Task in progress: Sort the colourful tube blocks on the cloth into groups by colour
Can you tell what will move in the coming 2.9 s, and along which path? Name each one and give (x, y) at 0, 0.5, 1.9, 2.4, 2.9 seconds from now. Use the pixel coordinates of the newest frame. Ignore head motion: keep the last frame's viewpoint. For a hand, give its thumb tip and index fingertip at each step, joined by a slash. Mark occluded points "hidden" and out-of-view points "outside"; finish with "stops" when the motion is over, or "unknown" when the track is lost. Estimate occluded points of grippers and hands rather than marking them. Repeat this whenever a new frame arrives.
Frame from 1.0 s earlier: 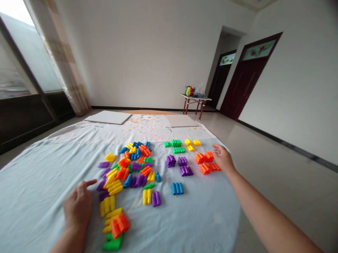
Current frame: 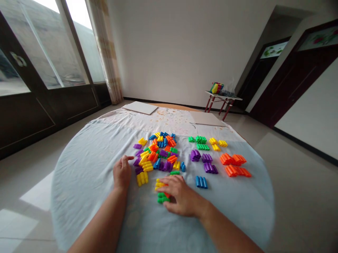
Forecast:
orange three-tube block: (167, 195) (168, 195) (230, 156) (237, 166) (237, 166)
right hand: (166, 203)/(157, 191) (169, 201)/(166, 190) (228, 161)/(227, 150) (236, 171)/(232, 161) (233, 167)/(230, 159)

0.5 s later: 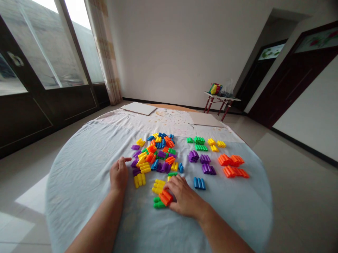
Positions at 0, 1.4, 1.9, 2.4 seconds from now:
orange three-tube block: (166, 197) (228, 157) (235, 167) (235, 168)
right hand: (167, 203)/(164, 193) (226, 162)/(225, 152) (234, 172)/(230, 162) (231, 169)/(228, 160)

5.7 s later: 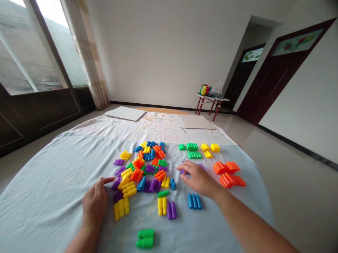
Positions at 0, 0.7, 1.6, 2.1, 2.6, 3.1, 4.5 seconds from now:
blue two-tube block: (173, 184) (173, 184) (172, 190) (171, 198) (169, 200) (206, 187) (204, 200)
right hand: (184, 173)/(177, 168) (150, 229)/(153, 209) (168, 196)/(164, 182) (171, 205)/(163, 189) (167, 210)/(164, 192) (209, 195)/(202, 180) (199, 208)/(192, 192)

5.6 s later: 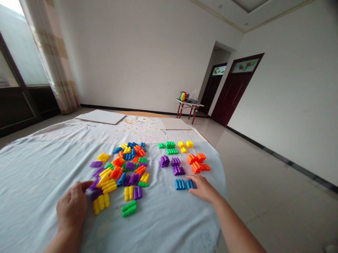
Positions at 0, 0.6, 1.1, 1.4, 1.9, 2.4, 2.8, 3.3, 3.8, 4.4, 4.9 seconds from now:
blue two-tube block: (190, 184) (184, 201) stops
blue two-tube block: (121, 179) (121, 179) (121, 179) (121, 179) (121, 179) (122, 180) (149, 178) (159, 188) (166, 183) (166, 186) (166, 186)
right hand: (192, 191)/(185, 178) (189, 208)/(182, 196) (185, 188)/(182, 181) (184, 196)/(182, 187) (176, 196)/(175, 190) (120, 189)/(122, 177) (149, 186)/(141, 174) (165, 187)/(157, 177) (168, 190)/(159, 179) (193, 173)/(190, 171) (191, 179)/(187, 178)

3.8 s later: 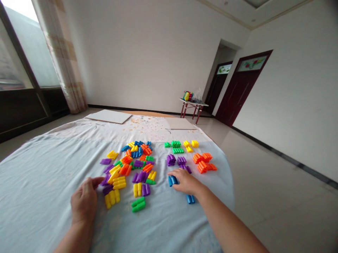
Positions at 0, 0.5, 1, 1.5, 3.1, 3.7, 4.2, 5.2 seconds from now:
right hand: (174, 188)/(166, 177) (200, 172)/(196, 170) (197, 178)/(193, 176) (182, 160)/(179, 152) (179, 165)/(177, 161) (187, 169)/(187, 161) (186, 175)/(189, 165) (186, 174)/(185, 165)

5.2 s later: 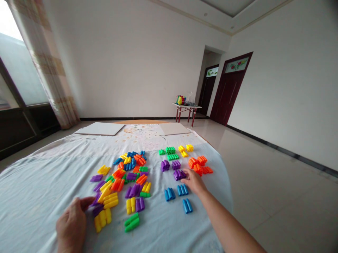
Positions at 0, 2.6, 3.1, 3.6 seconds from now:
yellow two-tube block: (131, 205) (181, 149) (192, 152) (181, 149)
right hand: (183, 181)/(182, 171) (178, 156)/(177, 151) (194, 155)/(194, 153) (181, 151)/(180, 152)

